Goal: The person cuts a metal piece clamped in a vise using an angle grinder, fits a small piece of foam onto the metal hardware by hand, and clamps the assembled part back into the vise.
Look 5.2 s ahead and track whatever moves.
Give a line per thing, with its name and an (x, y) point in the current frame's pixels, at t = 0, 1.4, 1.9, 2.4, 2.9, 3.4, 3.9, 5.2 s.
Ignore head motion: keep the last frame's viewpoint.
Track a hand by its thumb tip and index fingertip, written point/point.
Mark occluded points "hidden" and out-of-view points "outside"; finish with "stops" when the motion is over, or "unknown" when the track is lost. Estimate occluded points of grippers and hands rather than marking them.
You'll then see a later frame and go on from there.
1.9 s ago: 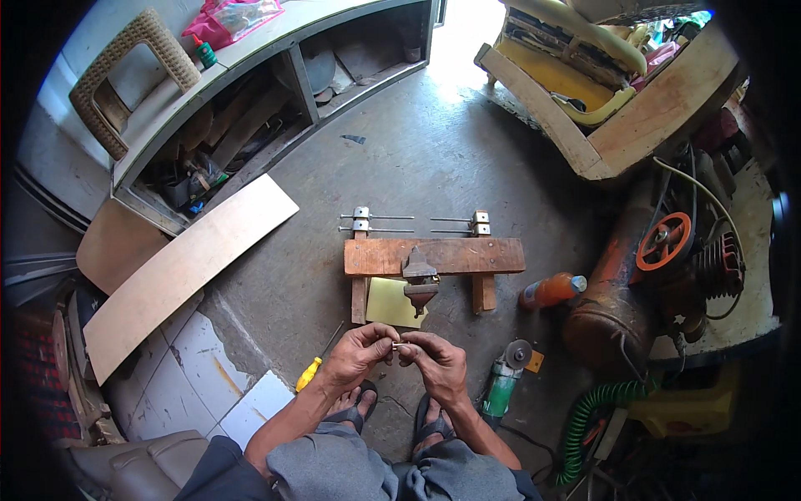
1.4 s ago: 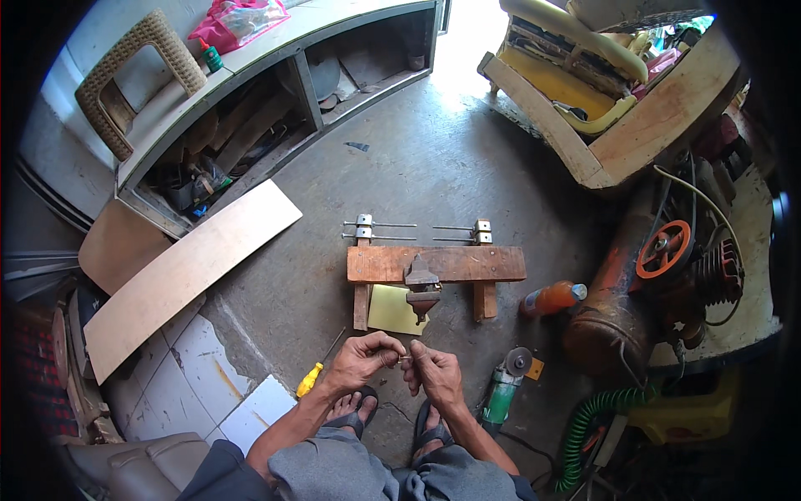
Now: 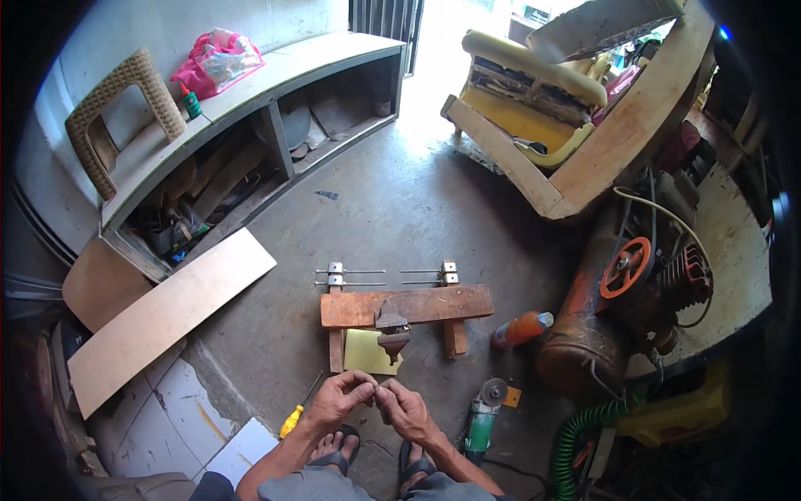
small metal hardware piece: (374, 390) (385, 386) (382, 386) (375, 384) (374, 385) (376, 385) (376, 384) (368, 374)
left hand: (366, 387)/(374, 383) (381, 392)/(384, 381) (377, 390)/(380, 379) (373, 388)/(375, 379) (371, 387)/(375, 379) (372, 390)/(375, 381) (373, 388)/(376, 379) (362, 380)/(357, 371)
right hand: (381, 388)/(378, 400) (388, 386)/(381, 397) (392, 383)/(385, 400) (392, 384)/(380, 403) (382, 390)/(374, 402) (383, 393)/(382, 398) (380, 392)/(380, 390) (394, 380)/(384, 377)

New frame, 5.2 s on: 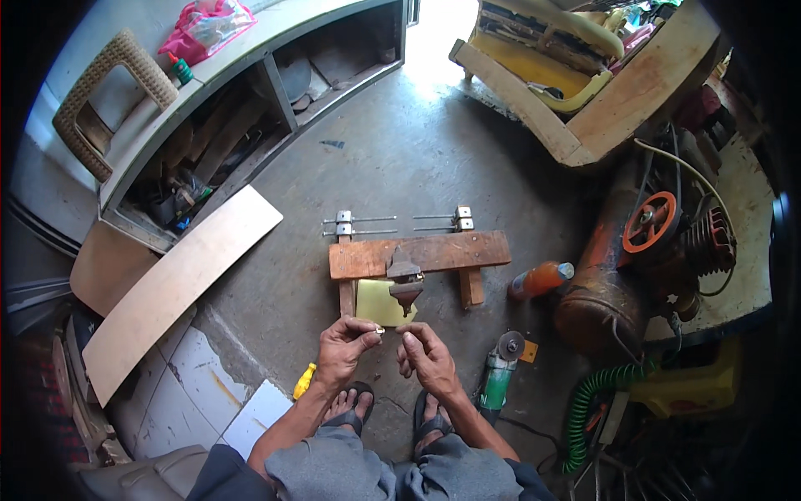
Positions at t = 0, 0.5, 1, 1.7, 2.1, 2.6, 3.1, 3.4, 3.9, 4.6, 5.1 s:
small metal hardware piece: (379, 329) (382, 334) (384, 290) hidden hidden hidden hidden hidden hidden hidden hidden
wooden stand with metal vise: (407, 258) (407, 258) (407, 258) (412, 259) (412, 257) (412, 264) (417, 283) stops
left hand: (373, 336)/(369, 327) (372, 337)/(374, 331) (375, 287)/(376, 288) (398, 281)/(397, 273) (400, 279)/(401, 273) (404, 290)/(404, 282) (411, 319)/(412, 314) (412, 317)/(414, 311) (412, 317)/(413, 313) (429, 307)/(429, 303) (426, 317)/(429, 309)
right hand: (406, 335)/(396, 332) (397, 340)/(392, 328) (414, 326)/(420, 315) (389, 321)/(389, 317) (377, 316)/(367, 323) (379, 330)/(376, 340) (413, 343)/(404, 357) (413, 344)/(401, 356) (412, 345)/(402, 355) (413, 344)/(404, 357) (425, 349)/(426, 352)

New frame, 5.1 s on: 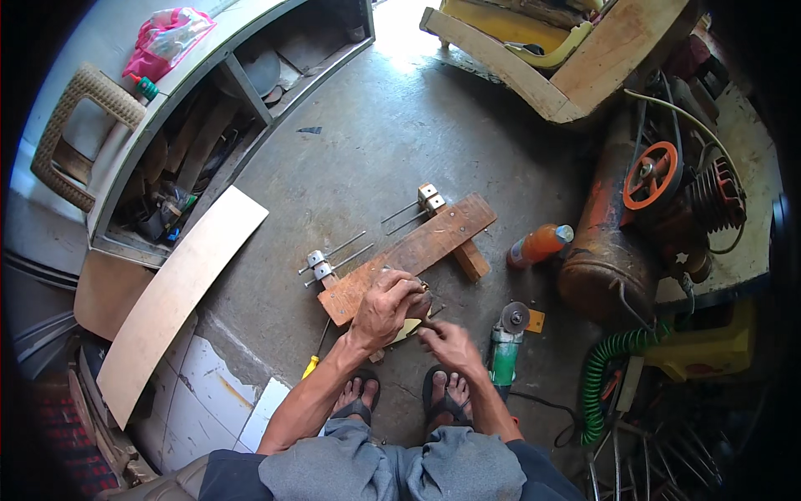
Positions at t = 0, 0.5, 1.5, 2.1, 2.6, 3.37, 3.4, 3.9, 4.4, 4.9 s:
small metal hardware piece: hidden hidden hidden hidden hidden hidden hidden (420, 290) (405, 292) (390, 295)
left hand: (416, 297)/(417, 288) (411, 297)/(413, 288) (409, 295)/(411, 287) (410, 294)/(413, 287) (410, 295)/(411, 289) (411, 295)/(413, 289) (411, 296)/(412, 290) (411, 297)/(413, 290) (406, 289)/(405, 283) (385, 295)/(386, 292)
right hand: (422, 330)/(424, 331) (460, 271)/(462, 266) (423, 317)/(428, 305) (414, 327)/(414, 314) (426, 323)/(414, 324) (432, 316)/(429, 313) (431, 317)/(428, 315) (429, 315)/(428, 312) (437, 320)/(444, 298) (427, 327)/(443, 318)

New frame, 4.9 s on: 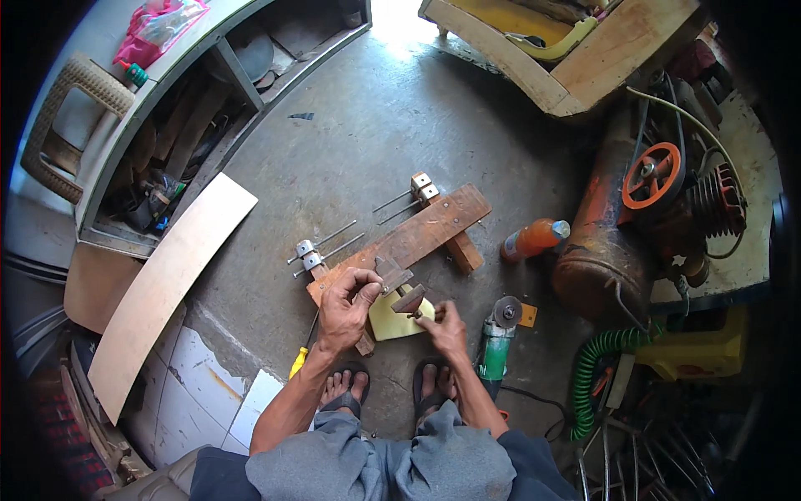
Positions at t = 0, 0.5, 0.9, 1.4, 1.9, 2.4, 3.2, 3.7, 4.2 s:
small metal hardware piece: (382, 287) (386, 298) (390, 306) (395, 318) (404, 312) (409, 310) (403, 297) (401, 293) (402, 285)
yellow foam sheet: (398, 319) (431, 378) (414, 395) (388, 357) stops
small yellow foam piece: hidden hidden (497, 307) (421, 312) (414, 309) (416, 310) (403, 296) (401, 294) (401, 288)
left hand: (377, 286)/(378, 283) (428, 365)/(427, 361) (406, 384)/(403, 381) (389, 307)/(393, 314) (399, 303)/(393, 303) (406, 316)/(409, 309) (403, 308)/(400, 294) (392, 300)/(391, 287) (393, 296)/(392, 281)
right hand: (418, 318)/(435, 310) (441, 338)/(437, 340) (498, 302)/(489, 301) (430, 317)/(430, 302) (413, 316)/(411, 301) (417, 319)/(418, 300) (411, 326)/(408, 296) (435, 321)/(439, 301) (391, 328)/(384, 331)

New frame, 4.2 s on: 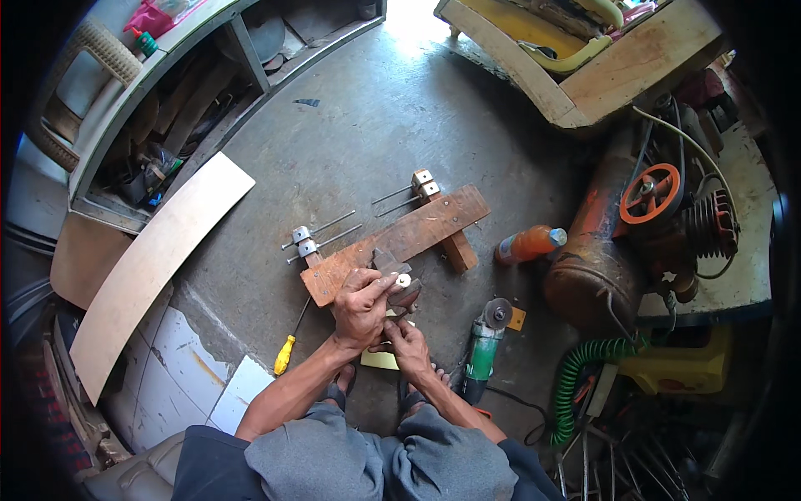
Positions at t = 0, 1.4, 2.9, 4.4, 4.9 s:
small metal hardware piece: (402, 281) (420, 278) (414, 278) stops
small yellow foam piece: (400, 283) (419, 280) (412, 280) stops
right hand: (385, 324)/(378, 325) (396, 341)/(387, 324) (389, 323)/(391, 321) (435, 292)/(439, 282) (420, 305)/(437, 282)

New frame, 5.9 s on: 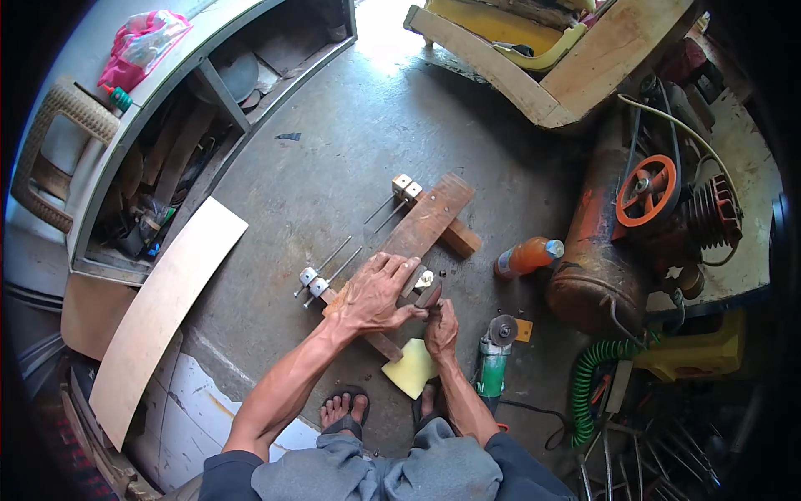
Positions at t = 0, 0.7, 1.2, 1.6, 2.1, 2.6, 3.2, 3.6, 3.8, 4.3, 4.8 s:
green angle grinder: (493, 364) (493, 364) (494, 361) (483, 363) (489, 366) (471, 368) (480, 330) (466, 329) stops
left hand: (421, 314)/(416, 259) (429, 297)/(417, 257) (444, 300)/(422, 253) (428, 313)/(414, 287) (481, 428)/(480, 363) (456, 414)/(456, 356) (492, 397)/(483, 348) (500, 391)/(492, 358) stops
right hand: (434, 304)/(428, 304) (454, 297)/(438, 330) (480, 371)/(506, 362) (479, 362)/(476, 362) (528, 348)/(499, 309) (516, 344)/(484, 307) (474, 329)/(513, 308) (471, 333)/(511, 302) (470, 334)/(510, 304) stops

